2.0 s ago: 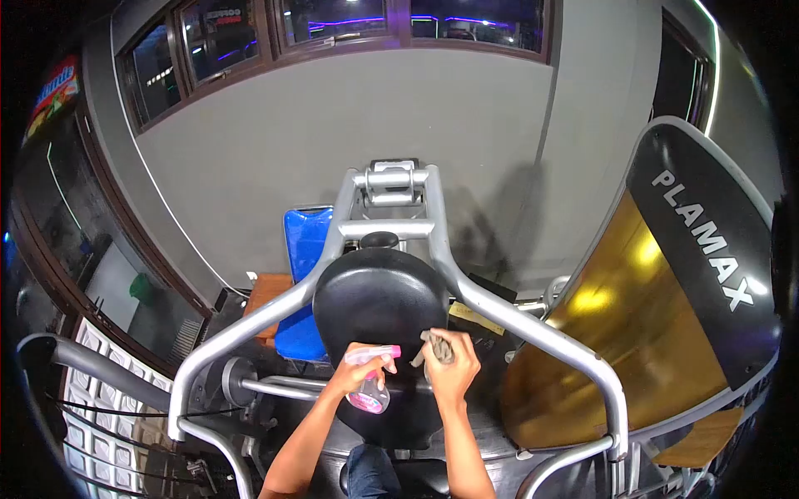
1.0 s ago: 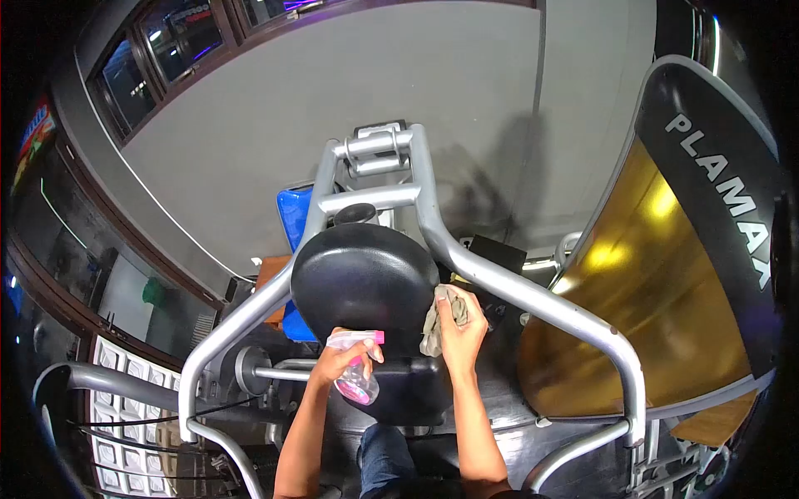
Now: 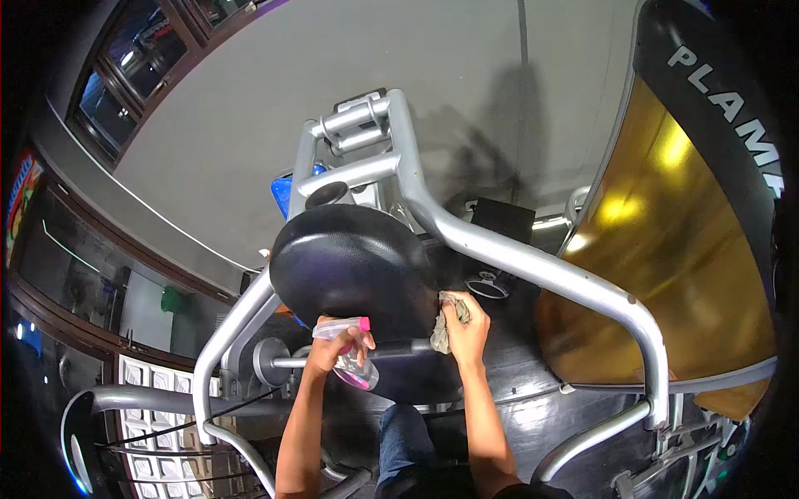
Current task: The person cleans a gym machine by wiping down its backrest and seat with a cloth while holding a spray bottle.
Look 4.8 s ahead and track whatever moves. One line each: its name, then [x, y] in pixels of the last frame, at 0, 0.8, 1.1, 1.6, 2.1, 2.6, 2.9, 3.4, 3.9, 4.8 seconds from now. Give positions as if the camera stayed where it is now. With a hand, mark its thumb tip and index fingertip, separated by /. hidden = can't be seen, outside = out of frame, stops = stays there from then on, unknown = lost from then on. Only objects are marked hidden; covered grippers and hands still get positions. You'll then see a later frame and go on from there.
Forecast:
clear pink spray bottle: [352, 357] [352, 356] [352, 358] [357, 365] [355, 385] [328, 397] [326, 400] [311, 392] [285, 392] [259, 389]
gray-beige cleaning cloth: [447, 323] [408, 352] [423, 359] [442, 369] [441, 373] [411, 348] [372, 361] [427, 347] [347, 357] [343, 350]
left hand: [354, 326]/[364, 342] [355, 323]/[367, 338] [357, 326]/[369, 339] [381, 341]/[381, 346] [381, 365]/[373, 364] [344, 377]/[351, 374] [331, 374]/[341, 372] [311, 360]/[324, 358] [291, 363]/[297, 366] [263, 369]/[268, 379]
right hand: [447, 300]/[448, 292] [402, 338]/[408, 327] [421, 348]/[423, 337] [460, 342]/[453, 335] [459, 366]/[458, 337] [404, 347]/[415, 331] [368, 363]/[370, 347] [432, 337]/[437, 332] [345, 358]/[341, 347] [347, 353]/[333, 339]

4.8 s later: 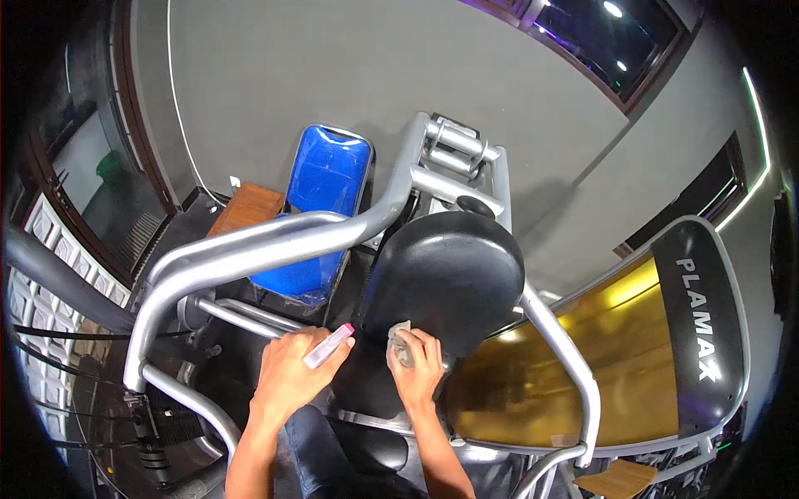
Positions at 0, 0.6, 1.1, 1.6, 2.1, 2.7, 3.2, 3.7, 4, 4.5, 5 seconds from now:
clear pink spray bottle: [316, 362] [322, 363] [325, 363] [307, 363] [273, 384] [271, 384] [271, 387] [289, 393] [304, 395] [320, 392] [354, 382]
gray-beige cleaning cloth: [401, 343] [396, 353] [389, 337] [385, 319] [378, 298] [363, 309] [367, 316] [365, 364] [370, 350] [388, 360] [370, 347]
left hand: [350, 341]/[328, 352] [356, 344]/[334, 355] [357, 345]/[341, 350] [336, 348]/[316, 351] [333, 389]/[321, 372] [332, 392]/[322, 374] [330, 393]/[319, 382] [342, 406]/[331, 390] [347, 411]/[337, 395] [362, 405]/[345, 388] [394, 378]/[369, 378]
right hand: [395, 347]/[401, 330] [395, 357]/[391, 342] [389, 342]/[382, 328] [393, 330]/[378, 314] [352, 302]/[350, 301] [347, 313]/[344, 306] [339, 333]/[335, 331] [375, 351]/[364, 344] [394, 342]/[377, 325] [405, 350]/[398, 344] [388, 346]/[385, 341]

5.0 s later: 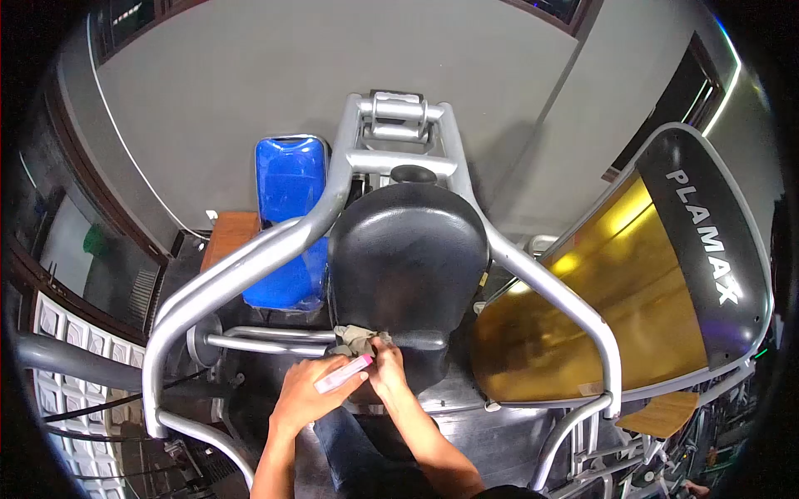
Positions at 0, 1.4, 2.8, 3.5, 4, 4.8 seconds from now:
clear pink spray bottle: [330, 384] [379, 388] [368, 397] [357, 404] [355, 407] [331, 392]
gray-beige cleaning cloth: [356, 342] [447, 345] [443, 344] [452, 345] [426, 348] [411, 348]
left hand: [366, 374]/[346, 377] [395, 365]/[392, 361] [390, 363]/[389, 371] [375, 371]/[375, 381] [369, 374]/[373, 381] [354, 357]/[351, 374]
right hand: [373, 337]/[369, 332] [451, 343]/[467, 323] [441, 341]/[447, 334] [450, 338]/[452, 329] [430, 352]/[428, 338] [412, 347]/[411, 333]

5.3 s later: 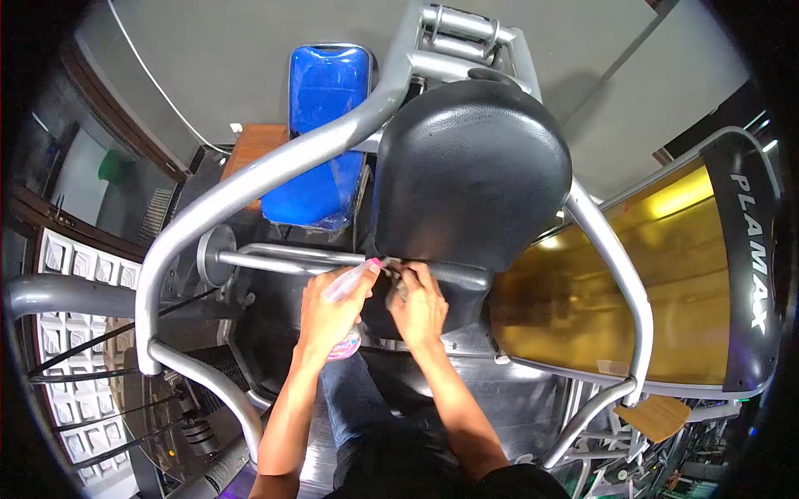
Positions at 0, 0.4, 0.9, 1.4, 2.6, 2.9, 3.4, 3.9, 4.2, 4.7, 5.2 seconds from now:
clear pink spray bottle: [346, 312] [333, 315] [329, 327] [299, 337] [268, 301] [266, 304] [265, 304] [281, 308] [281, 305] [286, 309] [296, 320]
gray-beige cleaning cloth: [396, 283] [403, 280] [398, 287] [404, 289] [389, 294] [384, 283] [380, 285] [362, 282] [405, 305] [399, 285] [447, 305]
left hand: [375, 268]/[368, 286] [363, 272]/[356, 283] [360, 282]/[348, 294] [332, 296]/[326, 288] [315, 318]/[313, 306] [307, 330]/[311, 313] [311, 329]/[315, 311] [320, 327]/[318, 301] [320, 321]/[319, 297] [323, 325]/[321, 308] [338, 335]/[330, 313]
right hand: [401, 287]/[401, 266] [407, 286]/[411, 259] [396, 291]/[388, 259] [379, 283]/[371, 259] [357, 278]/[358, 281] [350, 263]/[355, 264] [381, 294]/[377, 285] [359, 287]/[362, 267] [410, 297]/[415, 290] [393, 277]/[405, 268] [447, 297]/[455, 289]

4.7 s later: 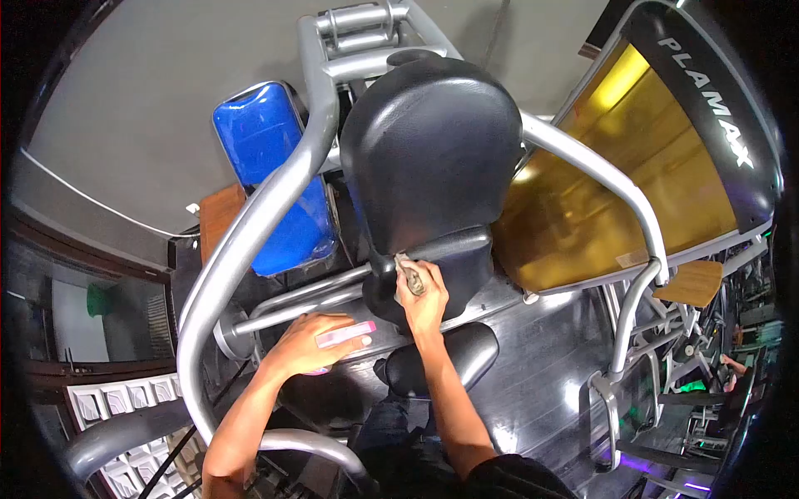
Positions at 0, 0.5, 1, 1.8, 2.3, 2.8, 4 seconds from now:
clear pink spray bottle: [325, 346] [338, 351] [328, 348] [368, 344] [445, 348] [473, 346] [483, 348]
gray-beige cleaning cloth: [411, 276] [461, 273] [432, 280] [476, 263] [467, 271] [501, 261] [492, 258]
left hand: [364, 343]/[354, 330] [381, 345]/[364, 329] [373, 332]/[359, 330] [409, 322]/[393, 323] [464, 321]/[455, 321] [486, 318]/[474, 318] [487, 316]/[473, 317]
right hand: [403, 271]/[409, 259] [458, 266]/[462, 256] [432, 277]/[433, 267] [471, 260]/[474, 250] [464, 267]/[469, 259] [502, 241]/[503, 239] [493, 239]/[492, 233]

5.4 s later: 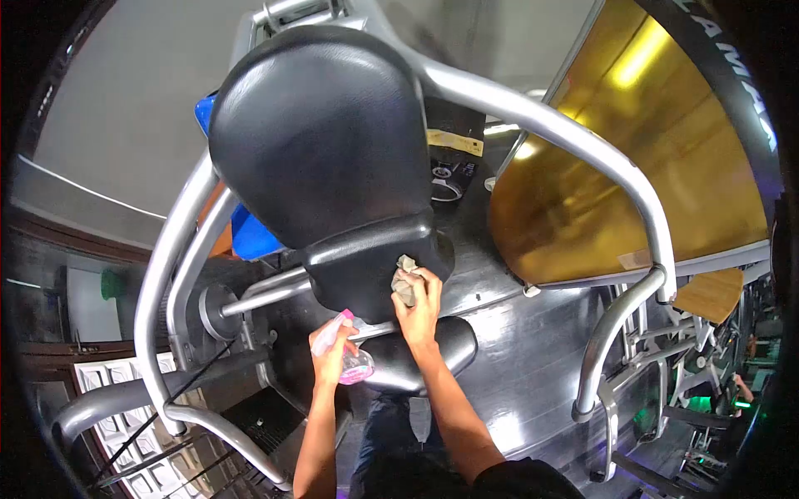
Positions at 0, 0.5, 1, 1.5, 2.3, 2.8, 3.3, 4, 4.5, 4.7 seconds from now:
clear pink spray bottle: [348, 353] [353, 364] [344, 362] [341, 362] [336, 370] [337, 374] [335, 373] [323, 372] stops
gray-beige cleaning cloth: [406, 281] [433, 271] [403, 284] [371, 286] [354, 302] [339, 294] [325, 289] [306, 277] [318, 272] [324, 268]
left hand: [347, 322]/[352, 321] [362, 340]/[367, 339] [350, 335]/[356, 336] [343, 335]/[352, 345] [337, 348]/[344, 348] [340, 353]/[344, 351] [335, 350]/[343, 349] [322, 347]/[332, 352] [325, 344]/[333, 347] [326, 342]/[332, 345]
right hand: [398, 293]/[403, 270] [436, 258]/[446, 252] [398, 284]/[406, 274] [368, 284]/[374, 274] [352, 307]/[352, 291] [340, 298]/[335, 282] [326, 292]/[315, 276] [297, 288]/[289, 278] [306, 280]/[301, 274] [308, 291]/[306, 286]

